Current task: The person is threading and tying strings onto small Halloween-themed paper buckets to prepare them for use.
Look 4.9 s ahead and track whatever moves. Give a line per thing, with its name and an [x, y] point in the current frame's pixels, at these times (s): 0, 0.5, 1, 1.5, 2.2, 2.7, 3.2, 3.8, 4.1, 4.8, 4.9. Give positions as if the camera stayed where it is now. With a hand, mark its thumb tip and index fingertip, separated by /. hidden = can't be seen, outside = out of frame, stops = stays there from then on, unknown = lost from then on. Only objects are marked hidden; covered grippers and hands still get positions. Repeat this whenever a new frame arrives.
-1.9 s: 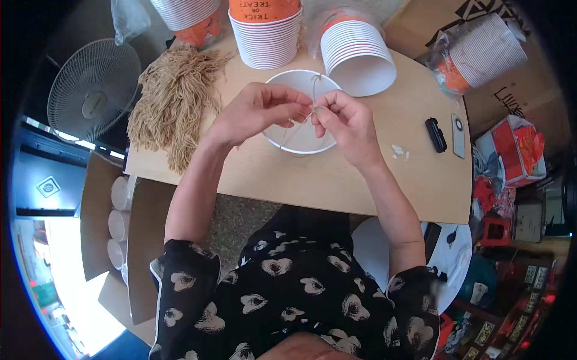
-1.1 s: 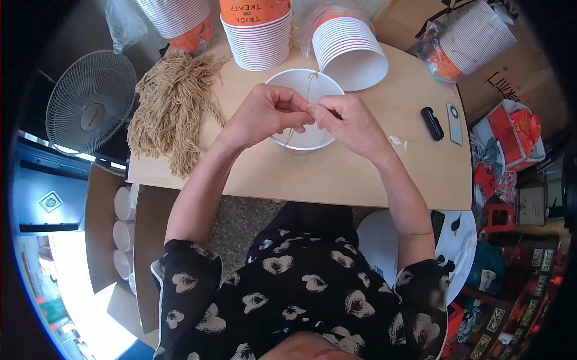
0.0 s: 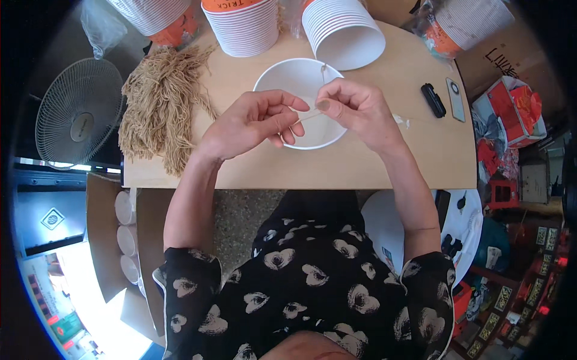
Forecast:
piece of tan twine: [310, 115] [313, 118] [301, 114] [302, 114] [294, 109] [300, 107] [293, 104] [299, 105] stops
left hand: [298, 115]/[307, 113] [297, 126]/[305, 127] [296, 122]/[288, 96] [292, 122]/[294, 114] [287, 118]/[292, 121] [287, 116]/[293, 115] [287, 117]/[287, 116] [290, 121]/[289, 119] stops
right hand: [320, 104]/[318, 107] [322, 111]/[319, 111] [303, 105]/[300, 105] [302, 98]/[300, 96] [304, 129]/[305, 115] [302, 127]/[304, 121] [298, 124]/[301, 121] [302, 122]/[304, 120] [300, 122]/[303, 119] [303, 118]/[304, 118] [302, 117]/[303, 117]

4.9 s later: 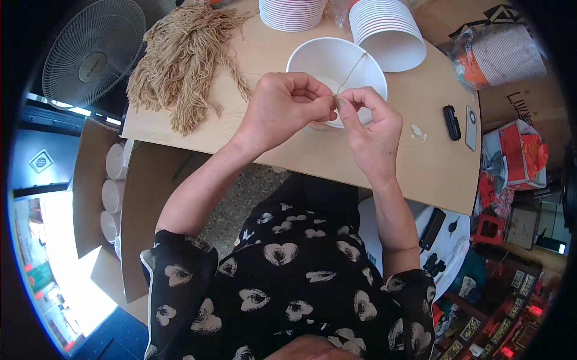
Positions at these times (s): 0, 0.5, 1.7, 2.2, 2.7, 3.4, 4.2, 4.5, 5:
piece of tan twine: [339, 89] [340, 90] [340, 95] [340, 95] [349, 80] [341, 90] [332, 107] [343, 110] [362, 102]
left hand: [330, 101]/[330, 99] [329, 105]/[329, 101] [326, 111]/[328, 107] [327, 108]/[330, 103] [325, 113]/[327, 105] [324, 113]/[324, 107] [321, 116]/[330, 107] [333, 116]/[334, 113] [307, 120]/[311, 112]
right hand: [340, 101]/[340, 102] [342, 101]/[341, 100] [338, 108]/[341, 108] [338, 110]/[341, 109] [340, 107]/[335, 102] [338, 109]/[334, 101] [350, 106]/[346, 105] [355, 114]/[358, 111] [405, 102]/[404, 101]

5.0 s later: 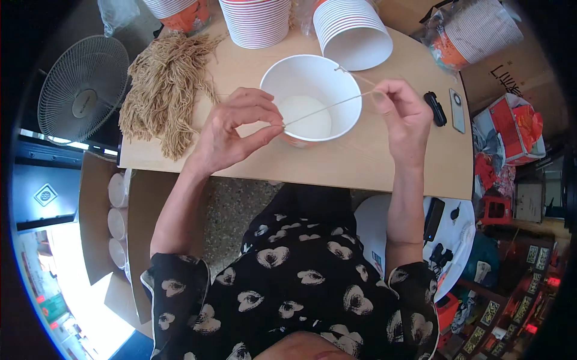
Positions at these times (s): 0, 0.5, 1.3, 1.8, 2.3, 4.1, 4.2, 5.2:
orange Halloween paper bucket with white inside: [310, 99] [312, 131] [320, 140] [282, 55] outside outside stops
piece of tan twine: [332, 105] [328, 115] [364, 131] hidden hidden hidden hidden hidden
orange Halloween paper bucket with white inside: [357, 48] [357, 48] [357, 48] [357, 48] [357, 48] [358, 47] [358, 46] [345, 96]
left hand: [278, 131]/[280, 123] [268, 118]/[264, 115] [258, 146]/[262, 97] [232, 40]/outside unknown
right hand: [370, 97]/[370, 96] [382, 116]/[385, 114] [364, 137]/[376, 106] [342, 38]/[349, 7] outside [388, 53]/[392, 56] [388, 53]/[391, 57] [389, 89]/[392, 88]

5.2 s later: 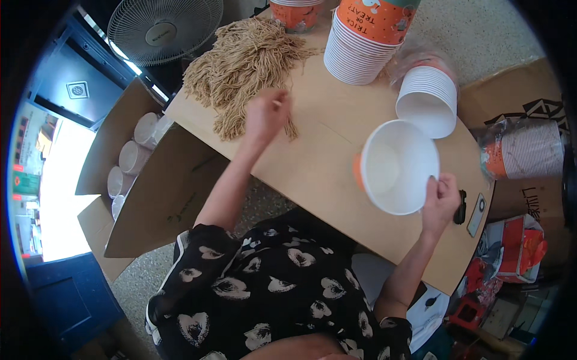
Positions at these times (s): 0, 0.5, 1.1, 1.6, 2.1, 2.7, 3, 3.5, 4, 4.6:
orange Halloween paper bucket with white inside: [398, 167] [373, 154] [373, 154] [373, 154] [373, 154] [373, 154] [373, 154] [373, 154] [384, 169] [381, 166]
piece of tan twine: hidden [260, 98] [302, 216] [292, 213] [348, 228] [298, 207] [357, 233] [352, 226] [348, 192] [354, 182]
left hand: [294, 101]/[290, 94] [261, 98]/[259, 97] [295, 209]/[296, 207] [286, 191]/[285, 193] [309, 212]/[308, 211] [276, 195]/[275, 195] [347, 247]/[364, 219] [340, 225]/[341, 224] [338, 195]/[339, 192] [347, 185]/[346, 184]
right hand: [433, 177]/[435, 177] [405, 186]/[399, 195] [325, 229]/[322, 222] [399, 233]/[395, 229] [391, 225]/[394, 217] [395, 230]/[391, 228] [357, 235]/[358, 236] [370, 223]/[372, 220] [361, 199]/[365, 193] [364, 196]/[369, 188]

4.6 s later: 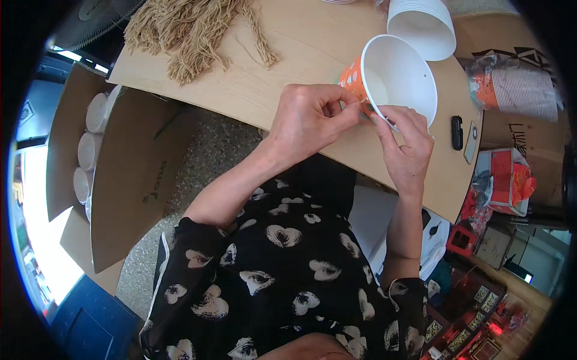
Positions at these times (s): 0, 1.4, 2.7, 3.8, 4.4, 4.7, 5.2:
orange Halloween paper bucket with white inside: [393, 83] [398, 79] [430, 86] stops
piece of tan twine: [362, 103] [364, 98] [369, 50] [385, 89] [404, 74] [400, 83] [401, 82]
left hand: [355, 107]/[352, 106] [358, 103]/[356, 101] outside [380, 93]/[373, 95] [387, 88]/[380, 89] [391, 89]/[384, 90] [393, 86]/[386, 88]
right hand: [375, 119]/[381, 110] [374, 100]/[371, 95] [380, 99]/[383, 101] [394, 85]/[392, 80] [390, 78]/[388, 105] [412, 82]/[407, 94] [407, 94]/[402, 97]

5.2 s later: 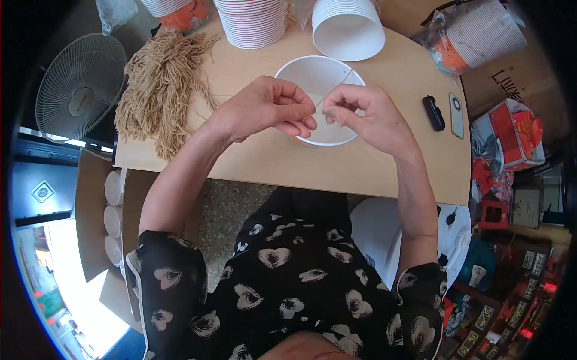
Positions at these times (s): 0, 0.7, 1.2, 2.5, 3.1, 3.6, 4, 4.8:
piece of tan twine: [321, 102] [316, 115] [321, 115] [302, 114] [303, 108] [305, 112] [303, 108] [309, 110]
left hand: [311, 110]/[311, 113] [309, 114]/[308, 120] [310, 117]/[312, 121] [297, 119]/[299, 106] [298, 113]/[300, 101] [300, 114]/[298, 88] [302, 116]/[293, 91] [303, 115]/[305, 116]
right hand: [331, 109]/[329, 114] [332, 107]/[330, 108] [335, 106]/[332, 103] [308, 107]/[304, 108] [310, 103]/[304, 105] [314, 111]/[307, 108] [309, 113]/[307, 110] [322, 92]/[312, 87]

